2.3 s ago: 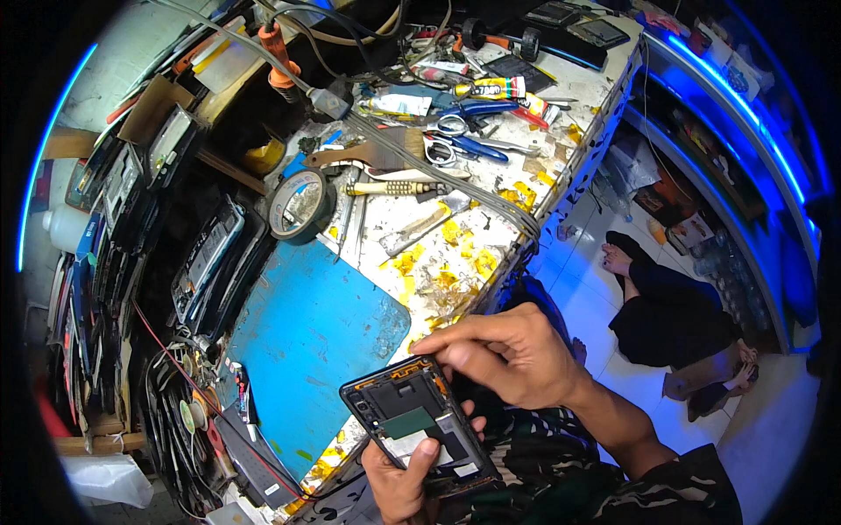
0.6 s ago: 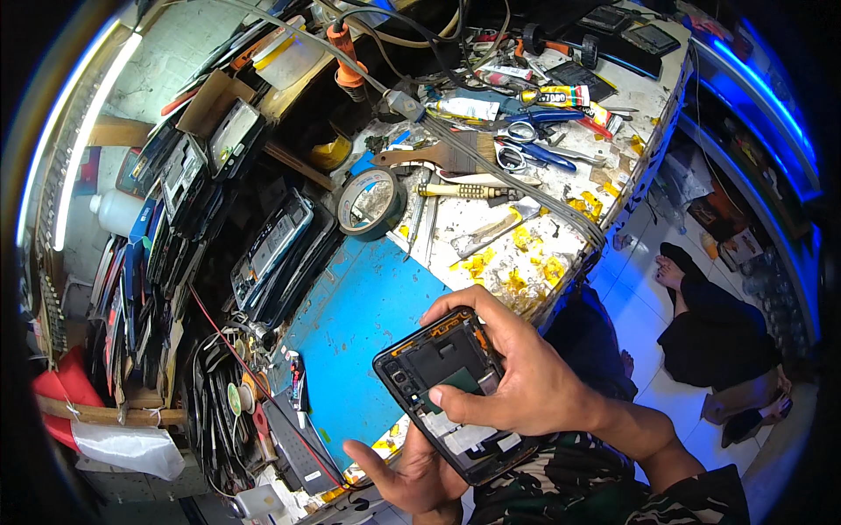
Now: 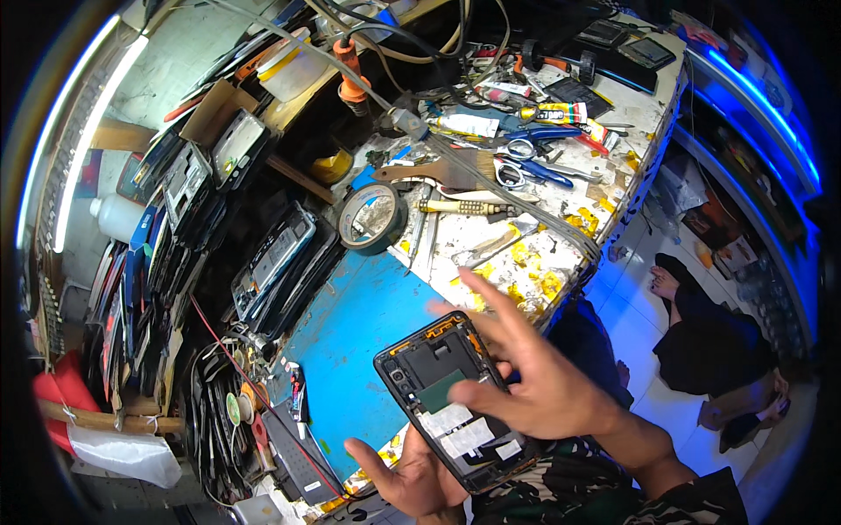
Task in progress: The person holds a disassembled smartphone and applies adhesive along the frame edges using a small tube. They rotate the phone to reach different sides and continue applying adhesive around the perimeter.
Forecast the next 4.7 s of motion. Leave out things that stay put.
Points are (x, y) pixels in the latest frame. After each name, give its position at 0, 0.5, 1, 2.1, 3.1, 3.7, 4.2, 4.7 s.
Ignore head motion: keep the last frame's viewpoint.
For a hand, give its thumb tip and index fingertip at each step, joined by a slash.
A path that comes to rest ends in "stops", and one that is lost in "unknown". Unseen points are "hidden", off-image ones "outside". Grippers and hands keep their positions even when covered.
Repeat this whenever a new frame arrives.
disassembled smartphone: (455, 400) (449, 396) (457, 400) (486, 409) (461, 335) (468, 326) (445, 376) (472, 408)
left hand: (333, 448)/(419, 369) (336, 444)/(409, 363) (349, 438)/(429, 369) (464, 447)/(462, 401) (459, 409)/(456, 392) (464, 403)/(456, 382) (461, 426)/(441, 381) (482, 450)/(450, 406)
right hand: (460, 387)/(464, 288) (527, 350)/(441, 412) (522, 361)/(451, 395) (468, 417)/(457, 333) (448, 382)/(452, 330) (448, 366)/(459, 309) (457, 398)/(448, 331) (471, 423)/(464, 345)

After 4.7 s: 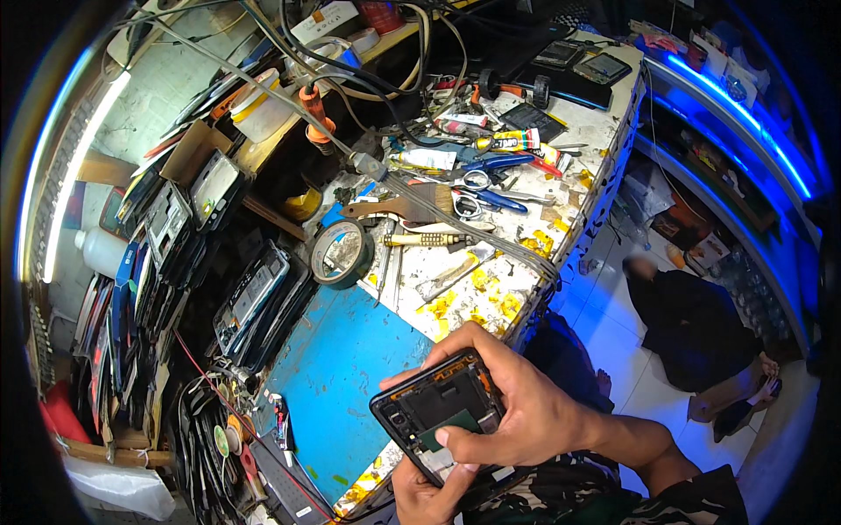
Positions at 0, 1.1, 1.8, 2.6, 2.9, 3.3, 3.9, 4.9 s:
disassembled smartphone: (444, 425) (426, 361) (441, 361) (476, 417) (473, 418) (478, 408) (480, 407) (395, 404)
left hand: (460, 464)/(426, 426) (428, 441)/(428, 416) (459, 431)/(415, 396) (477, 450)/(416, 410) (484, 454)/(427, 413) (493, 441)/(444, 402) (497, 445)/(444, 407) (424, 427)/(385, 399)
right hand: (442, 438)/(429, 368) (436, 417)/(419, 341) (447, 416)/(442, 307) (467, 446)/(455, 358) (472, 435)/(452, 356) (471, 427)/(456, 351) (472, 426)/(464, 353) (383, 419)/(356, 355)

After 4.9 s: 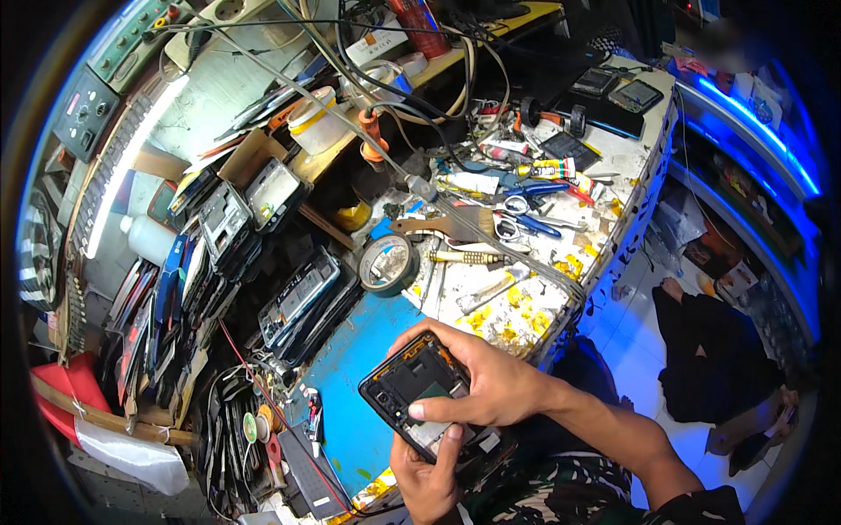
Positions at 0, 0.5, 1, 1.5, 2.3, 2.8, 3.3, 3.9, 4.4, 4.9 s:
disassembled smartphone: (428, 402) (420, 407) (402, 404) (366, 396) (393, 394) (408, 393) hidden hidden (389, 407) (489, 417)
left hand: (451, 427)/(418, 398) (441, 428)/(412, 402) (435, 428)/(404, 401) (400, 429)/(359, 401) (383, 399)/(375, 384) (413, 406)/(394, 383) (380, 407)/(381, 381) (378, 396)/(365, 371) (384, 421)/(351, 381) (410, 386)/(371, 352)
right hand: (417, 412)/(398, 354) (405, 413)/(382, 359) (387, 416)/(373, 365) (365, 415)/(357, 348) (662, 402)/(771, 106) unknown

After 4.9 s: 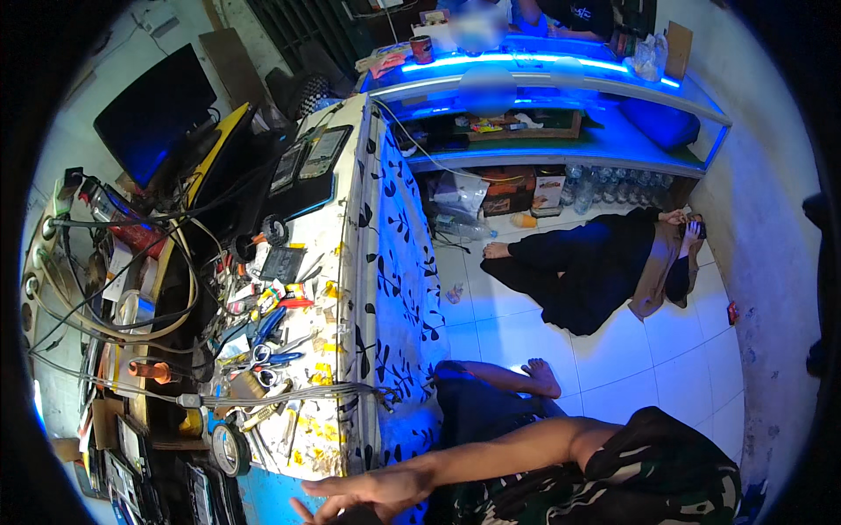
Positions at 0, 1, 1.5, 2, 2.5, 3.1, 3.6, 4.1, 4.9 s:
disassembled smartphone: (357, 516) hidden hidden hidden outside outside outside stops
left hand: outside/(257, 521) (303, 501)/(269, 495) (299, 515)/(265, 506) outside outside outside outside outside outside
right hand: (313, 491)/outside (372, 491)/(395, 503) outside/(386, 510) outside (328, 522)/(294, 516) outside/(301, 523) outside (278, 458)/(264, 466) outside

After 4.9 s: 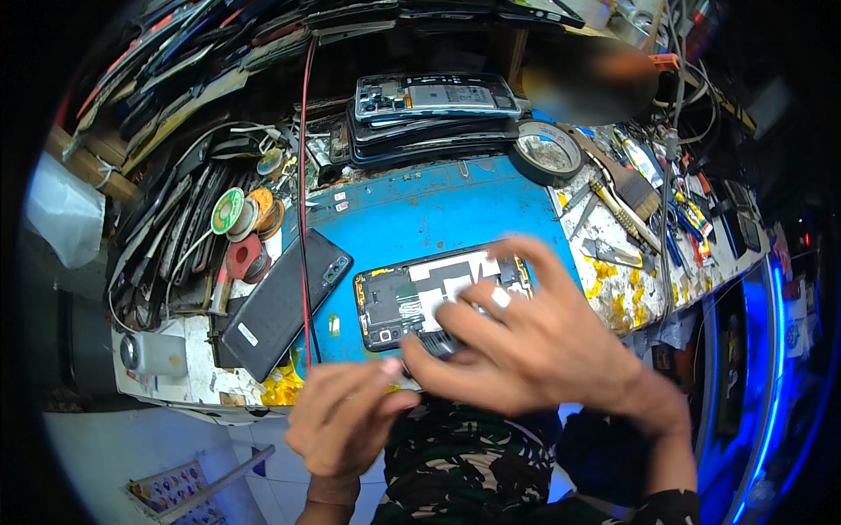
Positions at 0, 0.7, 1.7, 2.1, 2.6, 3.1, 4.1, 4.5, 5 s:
black adhesive tube: (455, 346) (550, 438) (527, 413) (602, 278) (642, 293) (410, 258) (402, 286) stops
small white tube cap: (426, 371) (517, 429) (472, 427) (353, 374) (345, 315) (367, 381) hidden hidden hidden
left hand: (411, 392)/(382, 361) (499, 428)/(502, 410) (476, 446)/(483, 411) (347, 374)/(364, 363) (346, 314)/(366, 308) (407, 366)/(393, 333) (447, 381)/(404, 335) stops
right hand: (452, 349)/(430, 339) (559, 482)/(525, 396) (539, 442)/(510, 403) (620, 275)/(589, 250) (655, 287)/(627, 260) (393, 249)/(392, 266) (391, 324)/(416, 290) (388, 318)/(409, 288) (392, 315)/(397, 280)

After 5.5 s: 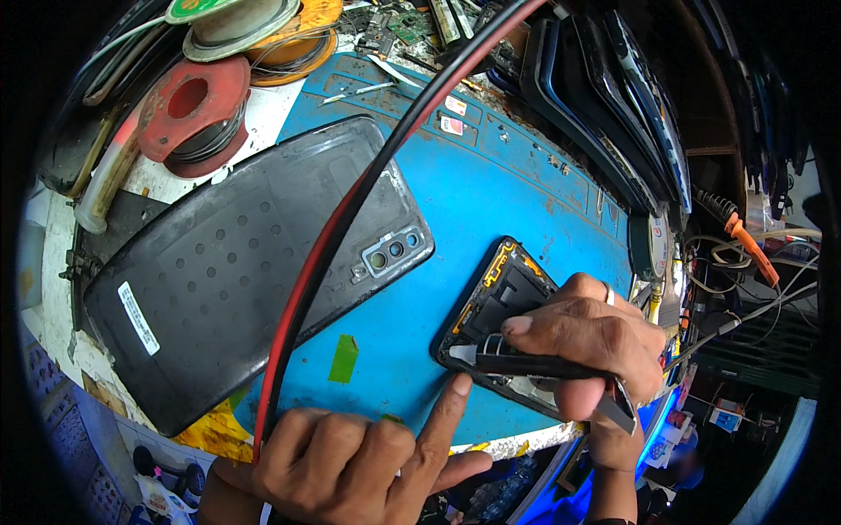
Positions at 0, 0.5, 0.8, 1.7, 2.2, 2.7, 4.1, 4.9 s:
black adhesive tube: (540, 366) (543, 360) (544, 357) (550, 350) (559, 330) (562, 324) (578, 288) (583, 280)
left hand: (480, 459)/(443, 388) (477, 458)/(441, 389) (477, 460)/(441, 389) (474, 463)/(443, 392) (473, 464)/(440, 392) (475, 463)/(439, 394) (477, 504)/(452, 440) (477, 480)/(437, 424)
right hand: (528, 426)/(511, 331) (538, 432)/(520, 325) (546, 429)/(523, 326) (545, 418)/(528, 314) (561, 387)/(542, 298) (558, 381)/(546, 284) (554, 333)/(562, 253) (563, 319)/(566, 245)

